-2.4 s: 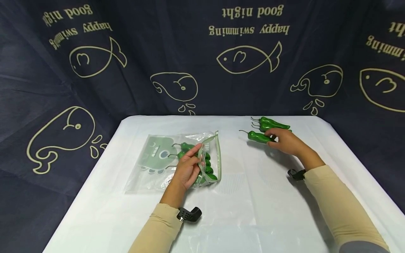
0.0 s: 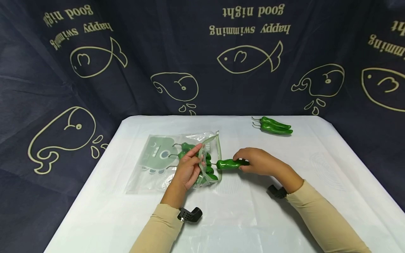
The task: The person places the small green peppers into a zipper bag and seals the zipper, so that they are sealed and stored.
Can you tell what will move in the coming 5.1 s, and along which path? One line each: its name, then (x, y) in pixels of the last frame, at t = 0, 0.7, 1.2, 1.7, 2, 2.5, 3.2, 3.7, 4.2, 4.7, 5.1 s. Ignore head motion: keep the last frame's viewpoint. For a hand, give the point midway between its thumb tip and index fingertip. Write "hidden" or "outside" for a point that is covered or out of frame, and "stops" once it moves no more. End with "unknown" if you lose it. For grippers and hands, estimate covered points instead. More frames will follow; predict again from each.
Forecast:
small green pepper: (232, 164) (226, 167) (220, 168) (215, 169) (214, 169) (213, 169) (212, 169) (211, 168) stops
right hand: (238, 165) (232, 168) (227, 170) (220, 171) (218, 171) (220, 170) (217, 169) (218, 171) (217, 172) stops

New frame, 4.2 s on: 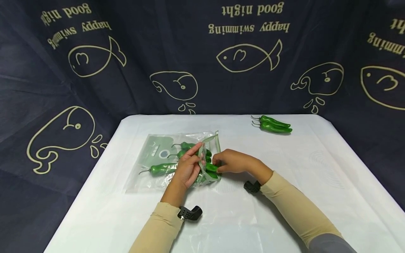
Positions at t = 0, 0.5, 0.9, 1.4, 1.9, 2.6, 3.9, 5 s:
right hand: (216, 171) (214, 171) (214, 172) (214, 172) (215, 172) (212, 170) (235, 144) (272, 130)

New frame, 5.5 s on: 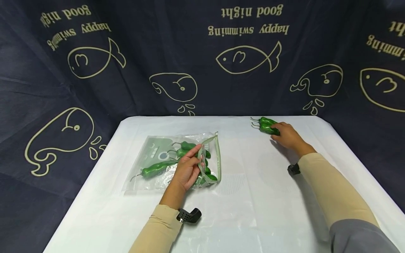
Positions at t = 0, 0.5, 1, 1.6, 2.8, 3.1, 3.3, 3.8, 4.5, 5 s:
small green pepper: (272, 130) (272, 130) (271, 131) (270, 132) (266, 132) (261, 136) (258, 138) (248, 144) (237, 157) (230, 165)
right hand: (274, 131) (274, 130) (273, 132) (272, 132) (268, 132) (264, 136) (260, 138) (251, 144) (240, 158) (232, 166)

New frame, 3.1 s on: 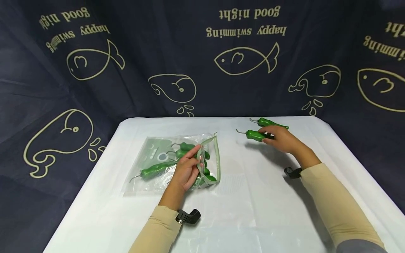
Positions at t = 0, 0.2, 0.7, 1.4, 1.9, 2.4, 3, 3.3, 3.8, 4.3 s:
small green pepper: (259, 136) (256, 139) (247, 145) (236, 158) (228, 165) (221, 170) (216, 170) (212, 169) stops
right hand: (262, 136) (259, 139) (250, 145) (239, 159) (231, 167) (224, 171) (219, 171) (214, 171) stops

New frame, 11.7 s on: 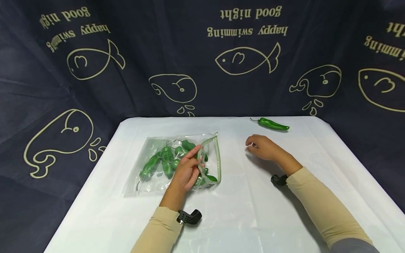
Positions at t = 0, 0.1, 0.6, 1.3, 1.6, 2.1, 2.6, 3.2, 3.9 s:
small green pepper: (272, 124) (272, 124) (272, 124) (269, 125) (269, 125) (268, 126) (267, 127) (261, 130) (245, 135)
right hand: (248, 147) (254, 144) (266, 131) (272, 127) (272, 126) (271, 127) (270, 127) (263, 130) (247, 136)

